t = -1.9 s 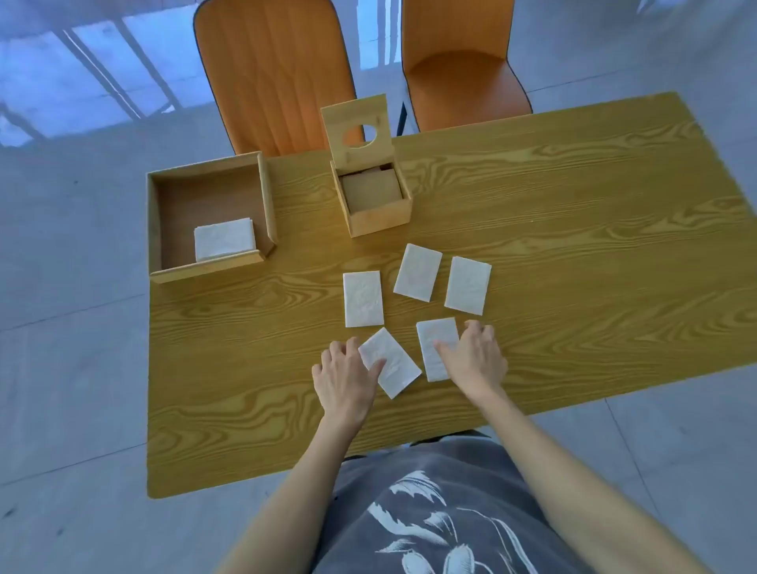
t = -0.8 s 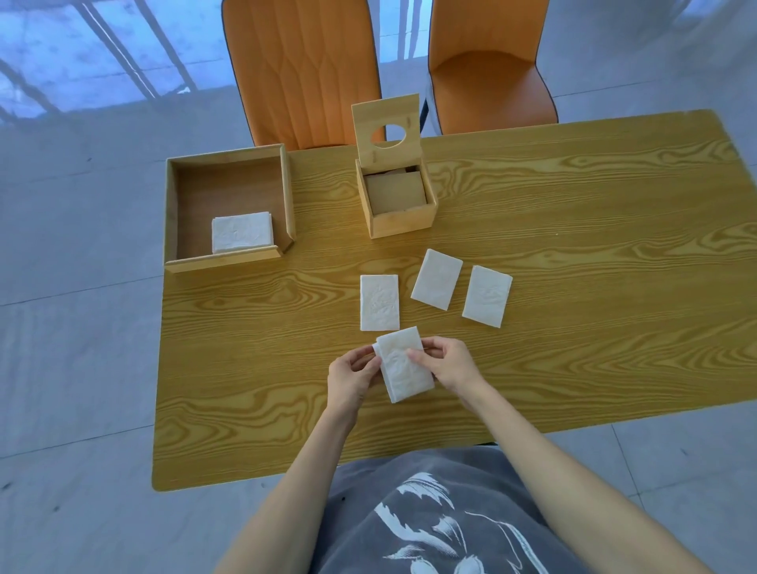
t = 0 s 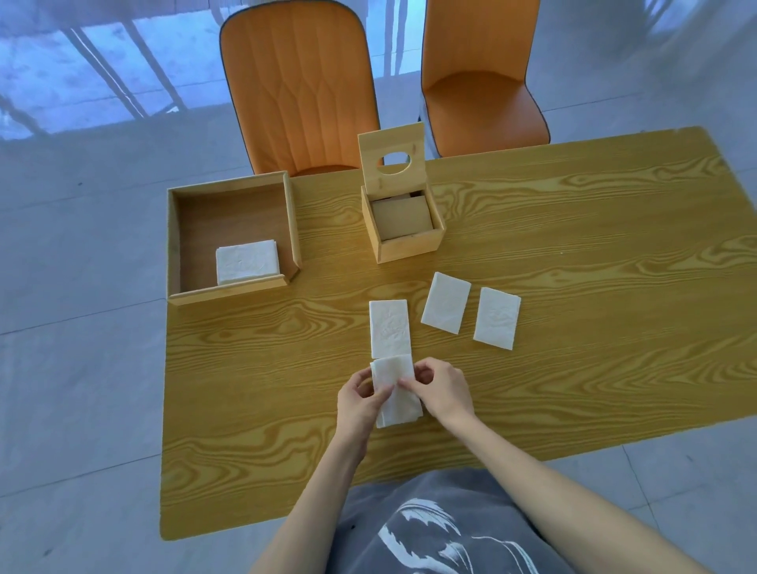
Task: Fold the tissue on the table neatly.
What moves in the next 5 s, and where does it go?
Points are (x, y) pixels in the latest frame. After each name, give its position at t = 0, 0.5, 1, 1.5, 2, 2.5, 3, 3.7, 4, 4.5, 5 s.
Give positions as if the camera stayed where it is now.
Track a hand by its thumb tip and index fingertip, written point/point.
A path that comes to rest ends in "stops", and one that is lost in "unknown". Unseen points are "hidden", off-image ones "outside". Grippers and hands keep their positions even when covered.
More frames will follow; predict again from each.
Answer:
folded white tissue: (396, 391) (354, 380) (366, 380) (378, 376) hidden hidden hidden hidden hidden hidden hidden
folded white tissue: (389, 328) (389, 328) (410, 357) (429, 358) (403, 363) (403, 362) (401, 368) (389, 366) (391, 369) (392, 366) hidden
folded white tissue: (446, 303) (446, 303) (446, 303) (446, 303) (446, 303) (446, 303) (446, 303) (435, 334) (433, 335) (430, 330) (394, 360)
left hand: (394, 383)/(381, 371) (344, 372)/(336, 364) (353, 375)/(344, 365) (365, 371)/(355, 363) (384, 360)/(387, 357) (383, 357)/(385, 354) (396, 358)/(389, 353) (381, 359)/(369, 348) (384, 363)/(374, 353) (377, 356)/(371, 350) (374, 354)/(380, 351)
right hand: (399, 376)/(410, 373) (391, 333)/(414, 322) (411, 365)/(433, 360) (441, 361)/(437, 365) (413, 361)/(414, 359) (411, 362)/(412, 361) (411, 357)/(425, 345) (447, 349)/(450, 338) (441, 340)/(459, 333) (447, 335)/(444, 333) (407, 361)/(407, 357)

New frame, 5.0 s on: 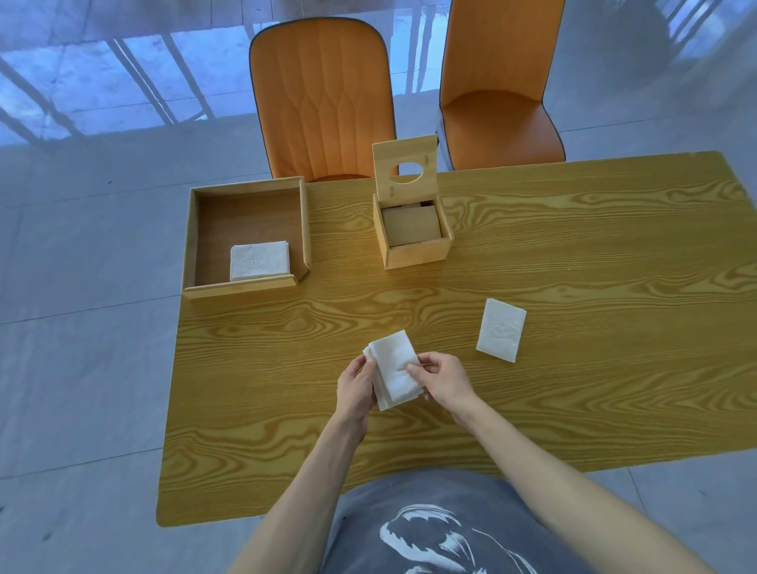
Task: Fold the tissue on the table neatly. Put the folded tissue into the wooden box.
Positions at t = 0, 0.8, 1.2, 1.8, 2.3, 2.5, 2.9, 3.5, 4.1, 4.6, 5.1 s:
folded white tissue: (396, 366) (419, 355) (428, 351) (430, 355) hidden hidden hidden hidden hidden hidden hidden
folded white tissue: (502, 329) (502, 329) (500, 329) (482, 329) (431, 351) (429, 354) (431, 351) (420, 351) (420, 355) (422, 347) (422, 321)
left hand: (376, 357)/(383, 355) (411, 353)/(400, 339) (419, 346)/(408, 333) (419, 347)/(411, 338) (418, 349)/(411, 341) (413, 338)/(413, 338) (427, 350)/(419, 328) (405, 360)/(403, 347) (403, 368)/(406, 350) (404, 360)/(409, 349) (403, 320)/(400, 309)
right hand: (408, 366)/(409, 362) (482, 333)/(491, 329) (500, 329)/(525, 336) (494, 329)/(512, 316) (443, 350)/(446, 341) (439, 352)/(444, 346) (440, 351)/(455, 337) (431, 365)/(439, 351) (433, 364)/(437, 349) (436, 354)/(439, 342) (445, 316)/(447, 308)

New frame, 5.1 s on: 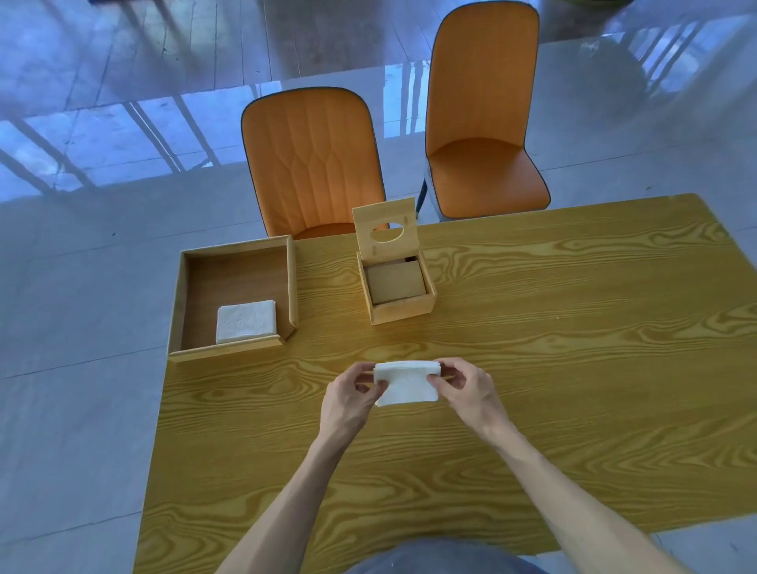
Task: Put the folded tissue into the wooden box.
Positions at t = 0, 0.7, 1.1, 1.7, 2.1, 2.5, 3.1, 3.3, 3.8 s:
folded white tissue: (407, 381) (395, 280) stops
left hand: (387, 382)/(383, 370) (369, 268)/(366, 268) (371, 271)/(366, 271) (372, 276)/(357, 275) (354, 295)/(345, 295) (256, 318)/(251, 317) (219, 311)/(203, 302) (222, 314)/(202, 305) (231, 315)/(227, 311)
right hand: (430, 377)/(432, 366) (414, 261)/(422, 259) (416, 256)/(421, 260) (415, 269)/(430, 259) (412, 275)/(423, 271) (313, 294)/(316, 296) (255, 320)/(256, 316) stops

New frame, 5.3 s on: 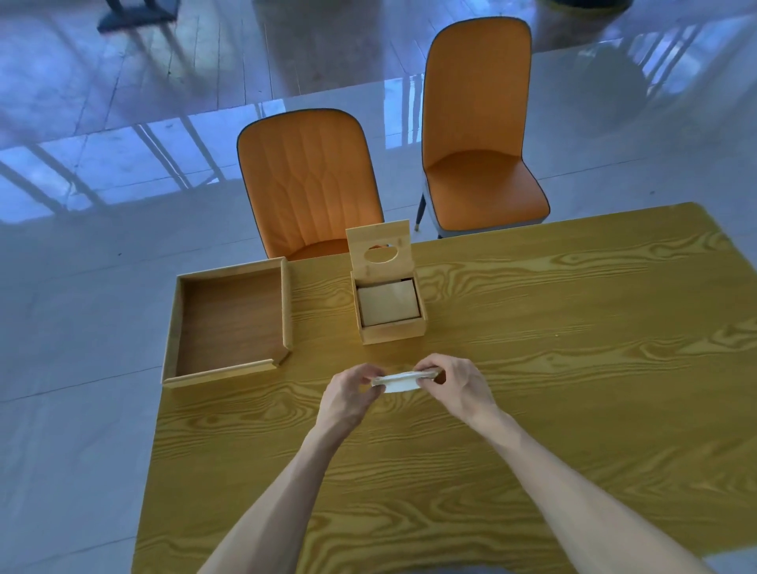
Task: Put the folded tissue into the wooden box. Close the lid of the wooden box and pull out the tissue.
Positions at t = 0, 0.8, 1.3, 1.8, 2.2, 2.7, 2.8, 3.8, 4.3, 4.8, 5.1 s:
white tissue stack: (402, 380) (389, 300) (386, 291) (386, 292) (386, 292) (386, 292) (386, 292) (386, 292) (378, 291) (371, 289) (377, 287)
wooden box lid with oval hole: (381, 253) (381, 253) (381, 253) (381, 253) (382, 258) (387, 280) (386, 281) (385, 296) stops
left hand: (383, 389)/(388, 379) (364, 291)/(359, 292) (362, 291)/(349, 288) (360, 284)/(347, 276) (364, 299)/(357, 261) (348, 284)/(358, 278) (358, 277)/(352, 276) (371, 304)/(351, 290) stops
right hand: (419, 379)/(417, 369) (412, 285)/(417, 290) (407, 278)/(416, 282) (408, 280)/(420, 249) (411, 285)/(413, 252) (417, 261)/(415, 268) (410, 270)/(416, 270) (409, 294)/(420, 270) (380, 292)/(384, 283) (389, 287)/(388, 292) (391, 287)/(393, 287)

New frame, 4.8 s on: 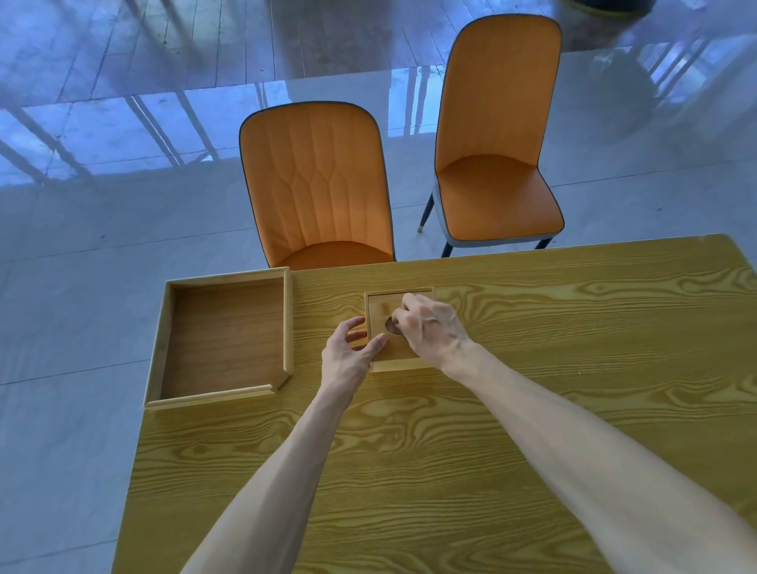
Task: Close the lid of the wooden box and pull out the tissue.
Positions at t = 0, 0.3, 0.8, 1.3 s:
right hand: (407, 316)/(405, 320) (409, 317)/(412, 316) (406, 316)/(410, 308) (407, 318)/(412, 305)

